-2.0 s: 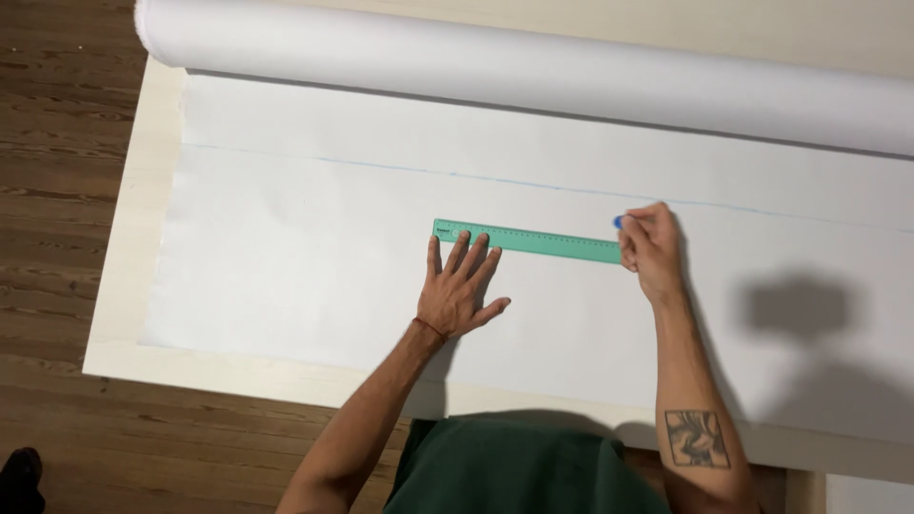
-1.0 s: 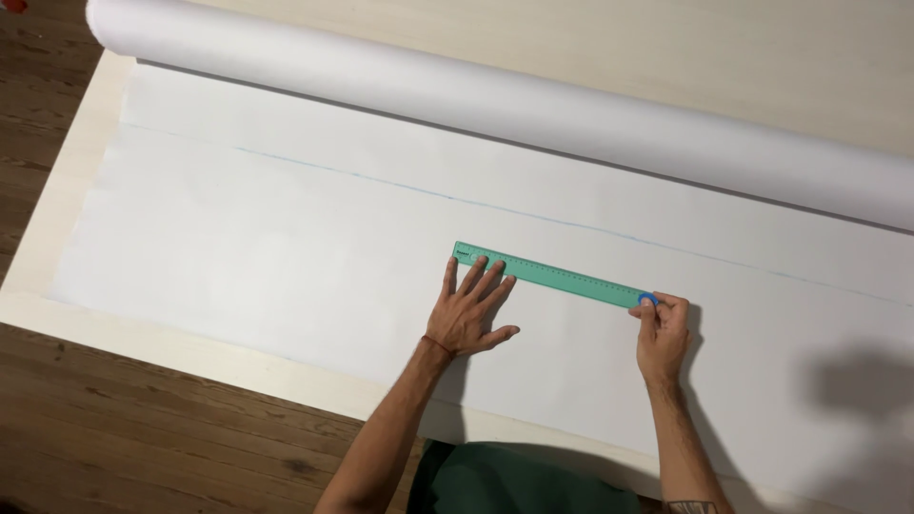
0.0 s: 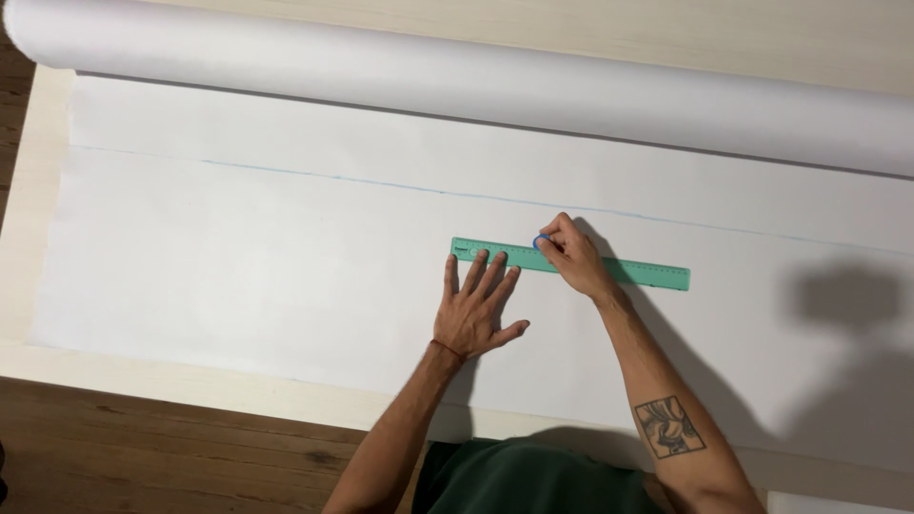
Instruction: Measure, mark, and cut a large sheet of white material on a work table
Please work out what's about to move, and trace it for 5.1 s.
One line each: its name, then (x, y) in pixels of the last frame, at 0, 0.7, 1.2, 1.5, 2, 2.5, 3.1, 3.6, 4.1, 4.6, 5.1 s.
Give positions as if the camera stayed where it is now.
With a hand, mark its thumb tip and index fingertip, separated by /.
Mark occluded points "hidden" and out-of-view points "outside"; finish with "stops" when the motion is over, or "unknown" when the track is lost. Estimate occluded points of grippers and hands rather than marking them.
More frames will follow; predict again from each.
green plastic ruler: (570, 264) (567, 263) (565, 262) (566, 261) (568, 259) (568, 261) (569, 263) (568, 261) (569, 264) (569, 263) (688, 293)
blue tailor's chalk: (541, 240) (534, 238) (535, 237) (534, 235) (540, 224) (611, 230) (598, 249) (596, 249) (598, 247) (647, 252) (776, 298)
left hand: (530, 325)/(520, 267) (529, 322)/(518, 267) (528, 320)/(519, 266) (528, 319)/(518, 266) (530, 319)/(519, 265) (531, 322)/(519, 267) (531, 324)/(520, 268) (531, 323)/(519, 267) (531, 324)/(520, 268) (530, 325)/(520, 268) (661, 351)/(643, 295)
right hand: (540, 241)/(543, 235) (533, 242)/(534, 235) (532, 239)/(534, 231) (528, 238)/(533, 230) (543, 217)/(544, 209) (620, 232)/(619, 228) (602, 248)/(602, 241) (599, 249)/(601, 242) (600, 245)/(602, 239) (651, 250)/(653, 248) (778, 293)/(782, 291)

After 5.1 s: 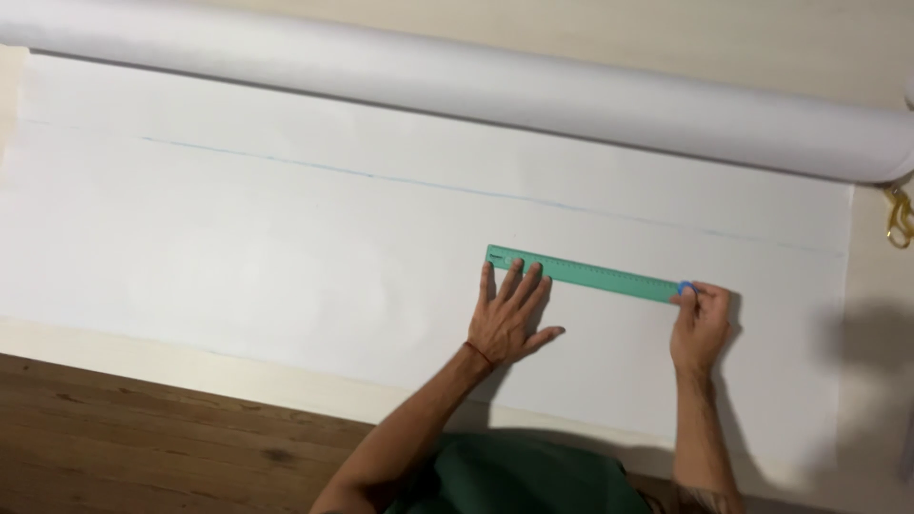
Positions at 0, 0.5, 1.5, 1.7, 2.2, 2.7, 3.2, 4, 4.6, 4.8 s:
green plastic ruler: (600, 280) (627, 268) (622, 267) stops
blue tailor's chalk: (687, 288) (712, 279) (578, 246) (578, 247) (616, 238) (658, 228) (673, 260) (643, 260) stops
left hand: (564, 333)/(550, 278) (592, 333)/(575, 269) (586, 329)/(569, 270) stops
right hand: (689, 284)/(693, 282) (715, 279)/(718, 278) (581, 248)/(583, 243) (579, 247)/(583, 243) (576, 242)/(582, 238) (659, 231)/(664, 224) (675, 260)/(677, 255) (645, 264)/(646, 255) stops

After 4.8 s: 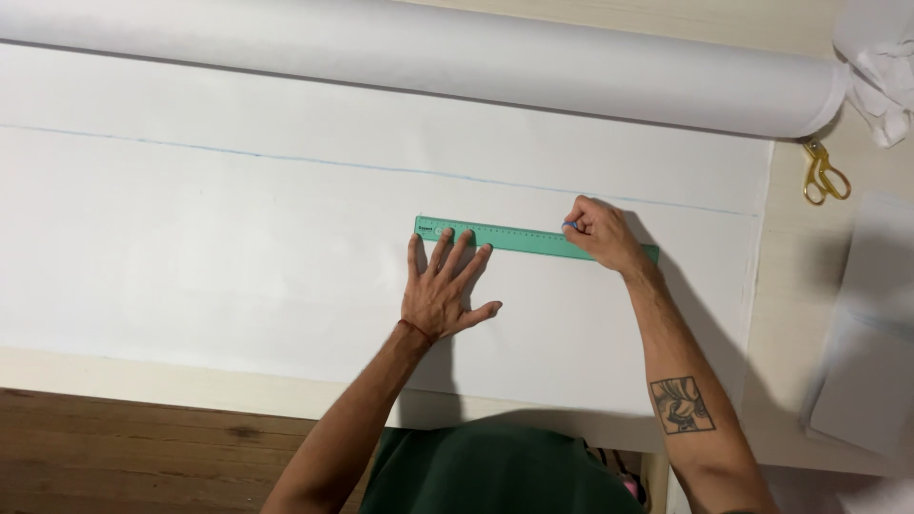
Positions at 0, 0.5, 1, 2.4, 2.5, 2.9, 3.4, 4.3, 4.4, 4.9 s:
green plastic ruler: (536, 243) (537, 245) (574, 265) (691, 260) stops
blue tailor's chalk: (568, 227) (571, 223) (668, 275) (679, 242) (651, 238) (636, 236) stops
left hand: (501, 305)/(491, 245) (500, 308)/(490, 246) (530, 330)/(523, 272) (641, 325)/(628, 262) stops
right hand: (565, 229)/(570, 220) (564, 226)/(571, 218) (663, 275)/(670, 271) (678, 241)/(681, 233) (649, 237)/(650, 228) (638, 237)/(639, 232) (643, 236)/(644, 232) (645, 234)/(646, 230) (643, 235)/(644, 230) (636, 235)/(638, 230)

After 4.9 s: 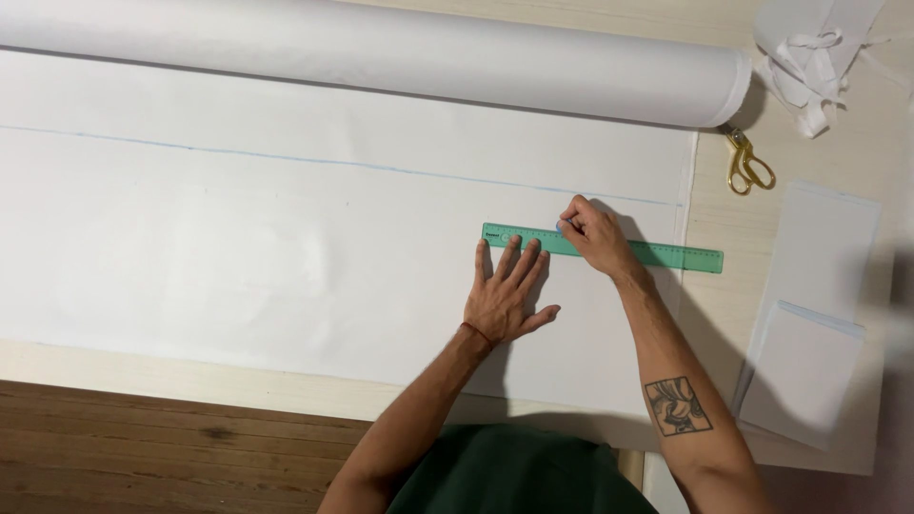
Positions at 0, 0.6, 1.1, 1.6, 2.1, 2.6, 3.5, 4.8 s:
green plastic ruler: (601, 247) (601, 248) (602, 248) (603, 248) (604, 249) (603, 250) (603, 251) (438, 322)
blue tailor's chalk: (561, 226) (562, 224) (570, 208) (642, 228) (631, 234) (630, 234) (631, 231) (488, 341)
left hand: (560, 309)/(547, 252) (558, 310)/(547, 252) (560, 311)/(546, 252) (560, 311)/(547, 254) (558, 312)/(546, 254) (559, 311)/(547, 254) (559, 313)/(546, 256) (397, 375)/(379, 335)
right hand: (563, 226)/(565, 221) (559, 224)/(563, 218) (574, 202)/(577, 202) (645, 228)/(645, 221) (632, 237)/(630, 230) (628, 237)/(630, 227) (626, 233)/(630, 223) (486, 350)/(488, 325)

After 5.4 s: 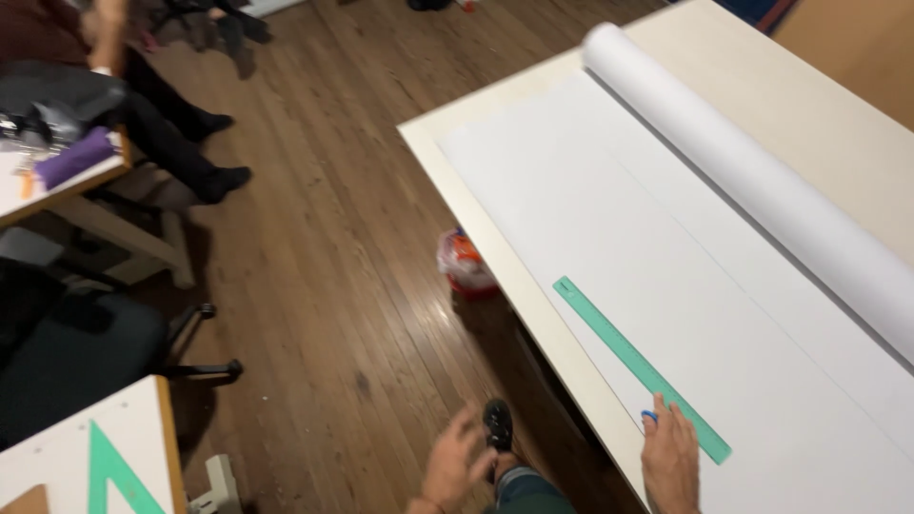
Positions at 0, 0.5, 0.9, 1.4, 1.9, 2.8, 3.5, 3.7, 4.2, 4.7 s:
green plastic ruler: (640, 368) (539, 241) (508, 206) (498, 190) (495, 183) (492, 176) (497, 170) stops
blue tailor's chalk: (648, 415) (543, 279) (512, 242) (511, 231) (509, 227) (512, 185) (515, 167) (518, 171) (516, 165) (519, 161)
left hand: (497, 450)/(489, 428) (387, 362)/(381, 366) (451, 215)/(452, 210) (456, 187)/(479, 165) (458, 174)/(472, 155) (458, 180)/(473, 165) (462, 176)/(478, 160) stops
right hand: (645, 417)/(656, 394) (542, 280)/(549, 263) (510, 242)/(516, 232) (507, 227)/(522, 224) (507, 221)/(522, 223) (512, 184)/(522, 187) (516, 167)/(520, 167) (520, 170)/(523, 171) (518, 164)/(523, 165) (520, 161)/(526, 162)

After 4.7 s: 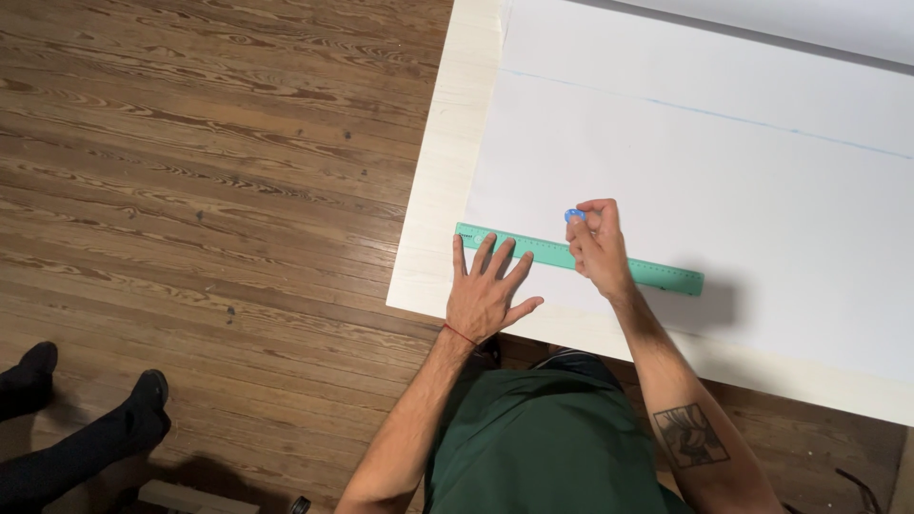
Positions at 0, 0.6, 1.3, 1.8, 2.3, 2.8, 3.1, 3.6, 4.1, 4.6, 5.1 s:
blue tailor's chalk: (574, 216) (551, 228) (556, 228) (547, 229) (541, 233) (543, 226) (543, 231) (562, 221) (584, 210) (618, 242) (607, 250)
right hand: (578, 217)/(581, 209) (549, 230)/(552, 223) (557, 230)/(557, 222) (548, 232)/(549, 222) (545, 234)/(543, 229) (543, 231)/(545, 224) (536, 236)/(542, 228) (531, 230)/(540, 225) (587, 204)/(593, 199) (621, 236)/(625, 237) (608, 245)/(613, 243)

